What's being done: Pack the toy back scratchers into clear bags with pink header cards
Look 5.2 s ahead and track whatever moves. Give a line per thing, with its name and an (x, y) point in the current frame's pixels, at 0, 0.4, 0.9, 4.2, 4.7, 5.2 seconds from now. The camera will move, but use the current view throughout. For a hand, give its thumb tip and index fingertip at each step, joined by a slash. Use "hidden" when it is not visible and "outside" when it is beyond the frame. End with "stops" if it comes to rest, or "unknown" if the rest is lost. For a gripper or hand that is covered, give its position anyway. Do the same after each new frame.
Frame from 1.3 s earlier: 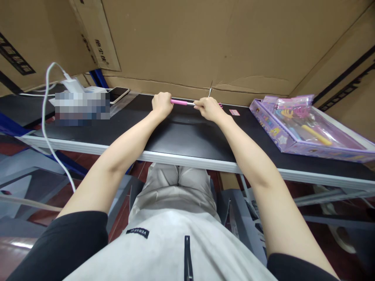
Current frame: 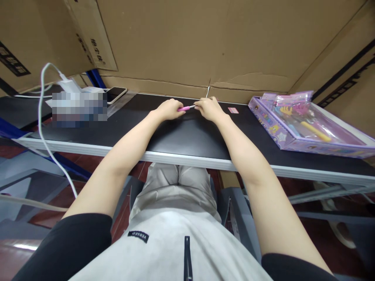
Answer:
pink telescopic back scratcher: (187, 108) (181, 108) (175, 110) stops
left hand: (183, 113)/(181, 113) (180, 112)/(178, 113) (174, 116)/(173, 114) unknown
right hand: (195, 106)/(193, 109) (196, 112)/(193, 109) (198, 114)/(194, 112) stops

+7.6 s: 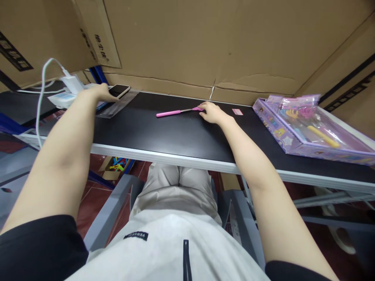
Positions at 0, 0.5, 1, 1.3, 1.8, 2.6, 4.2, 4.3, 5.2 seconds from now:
pink telescopic back scratcher: (180, 112) (180, 111) (182, 107) (183, 106) (189, 94) (199, 94) (191, 96) (190, 98) (195, 95)
right hand: (201, 113)/(196, 108) (200, 116)/(195, 110) (197, 108)/(197, 102) (196, 109)/(198, 109) (205, 90)/(212, 94) (235, 78)/(242, 93) (216, 83)/(219, 92) (205, 85)/(210, 93) (235, 81)/(241, 96)

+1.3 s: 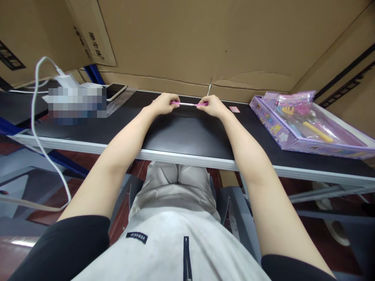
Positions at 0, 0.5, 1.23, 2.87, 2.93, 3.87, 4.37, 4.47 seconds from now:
pink telescopic back scratcher: (181, 104) (187, 92) (196, 92) (188, 94) (188, 96) (193, 93) stops
left hand: (177, 106)/(179, 106) (172, 94)/(173, 95) (159, 96)/(159, 97) (174, 96)/(174, 99) (180, 97)/(180, 100) (157, 95)/(157, 96) (158, 94)/(157, 95) (167, 95)/(166, 96)
right hand: (194, 107)/(196, 107) (203, 88)/(209, 91) (232, 75)/(239, 90) (213, 81)/(216, 89) (202, 82)/(207, 91) (232, 79)/(238, 93) (236, 80)/(240, 93) unknown

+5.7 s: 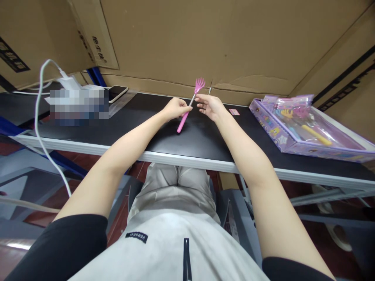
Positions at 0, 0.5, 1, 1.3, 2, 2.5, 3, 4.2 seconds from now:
pink telescopic back scratcher: (190, 106) (185, 106) (186, 105) (186, 106) (193, 112) (193, 113) (202, 111) (203, 110)
left hand: (192, 109)/(185, 113) (188, 104)/(184, 110) (187, 104)/(185, 110) (187, 105)/(186, 110) (187, 117)/(191, 118) (185, 117)/(191, 118) (184, 117)/(188, 118) (168, 107)/(168, 103)
right hand: (193, 95)/(196, 96) (182, 108)/(186, 107) (182, 110)/(183, 110) (180, 108)/(184, 110) (194, 117)/(194, 114) (192, 111)/(190, 113) (201, 113)/(199, 110) (207, 115)/(205, 114)

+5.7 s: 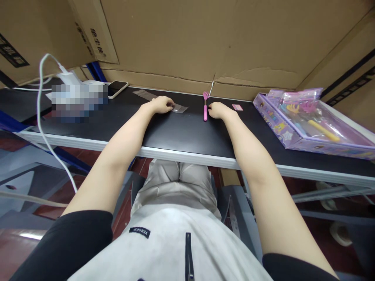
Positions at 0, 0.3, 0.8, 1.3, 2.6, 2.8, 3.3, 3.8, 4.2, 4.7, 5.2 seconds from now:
pink telescopic back scratcher: (206, 106) (206, 106) (207, 107) (211, 100) (213, 104) (213, 104) (215, 106) (211, 105) (208, 105) (202, 106) (202, 104)
long clear plastic bag: (160, 101) (153, 105) (153, 106) (153, 106) (153, 107) (154, 105) (155, 105) (152, 105) (152, 105) (151, 104) (151, 100)
left hand: (171, 110)/(176, 106) (174, 109)/(173, 106) (178, 111)/(177, 103) (178, 112)/(177, 105) (182, 113)/(183, 104) (181, 112)/(184, 106) (179, 113)/(184, 109) (179, 107)/(181, 107) (179, 105)/(181, 106) (174, 107)/(179, 96) (164, 106)/(167, 102)
right hand: (210, 112)/(207, 110) (206, 104)/(207, 106) (207, 108)/(209, 106) (207, 99)/(210, 101) (208, 104)/(214, 104) stops

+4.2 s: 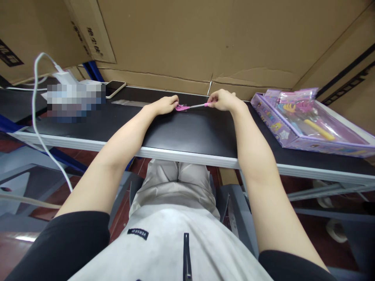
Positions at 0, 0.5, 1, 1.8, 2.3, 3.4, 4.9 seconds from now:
pink telescopic back scratcher: (206, 105) (200, 105) (200, 103) (194, 104) (186, 106) (188, 101) (171, 99)
long clear plastic bag: (150, 105) (149, 104) (149, 100) (152, 101) (157, 102) (162, 97) (166, 99)
left hand: (177, 105)/(179, 106) (172, 106)/(177, 96) (162, 105)/(165, 101) (171, 107)/(173, 106) (175, 108)/(180, 107) (165, 100)/(167, 96) (168, 102)/(173, 97)
right hand: (202, 105)/(207, 106) (193, 106)/(200, 106) (196, 104)/(201, 104) (188, 106)/(194, 105) (181, 109)/(188, 108) (189, 102)/(195, 104) (190, 110)/(195, 108)

